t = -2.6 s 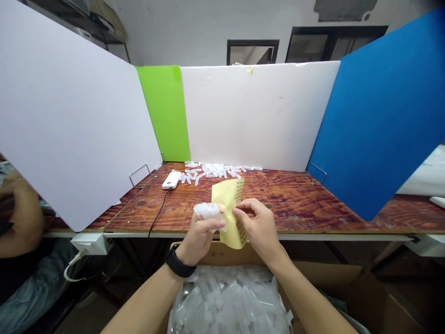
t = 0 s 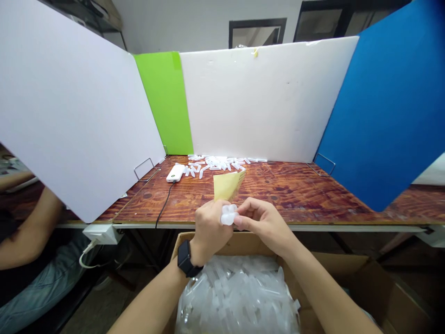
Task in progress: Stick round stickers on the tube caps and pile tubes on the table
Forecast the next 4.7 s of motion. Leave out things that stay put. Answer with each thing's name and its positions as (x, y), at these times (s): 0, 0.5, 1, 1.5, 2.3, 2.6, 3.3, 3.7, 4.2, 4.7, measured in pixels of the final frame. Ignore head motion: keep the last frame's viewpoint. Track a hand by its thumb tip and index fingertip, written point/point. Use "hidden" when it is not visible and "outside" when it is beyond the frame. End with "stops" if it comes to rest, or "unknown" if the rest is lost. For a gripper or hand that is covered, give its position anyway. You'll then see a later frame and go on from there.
yellow sticker sheet: (227, 187) (232, 195) (233, 199) (233, 198) (237, 200) (232, 189) (224, 186) (224, 186) (229, 188) (243, 197)
bunch of translucent capped tubes: (229, 214) (215, 202) (214, 200) (214, 200) (214, 200) (227, 210) (229, 212) (228, 212) (230, 215) hidden
left hand: (234, 211)/(230, 211) (232, 208)/(227, 202) (230, 210)/(226, 200) (230, 211)/(226, 201) (231, 211)/(225, 202) (231, 211)/(230, 213) (230, 208)/(227, 208) (230, 207)/(226, 207) (231, 210)/(231, 212) (245, 224)/(249, 229)
right hand: (236, 218)/(239, 218) (242, 201)/(239, 198) (240, 201)/(238, 196) (240, 204)/(242, 199) (247, 197)/(249, 203) (245, 207)/(245, 213) (236, 215)/(236, 221) (235, 214)/(238, 216) (236, 215)/(240, 212) (236, 216)/(236, 218)

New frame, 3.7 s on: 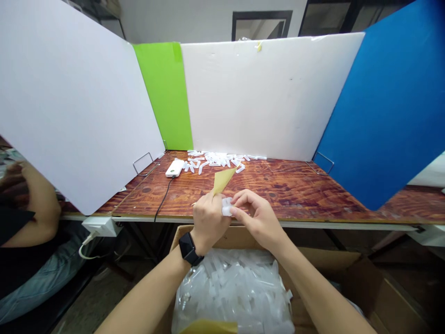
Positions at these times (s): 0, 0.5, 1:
yellow sticker sheet: (222, 182) (227, 184) (242, 193)
left hand: (228, 203)/(224, 203) (230, 205)/(229, 207) (243, 219)/(247, 224)

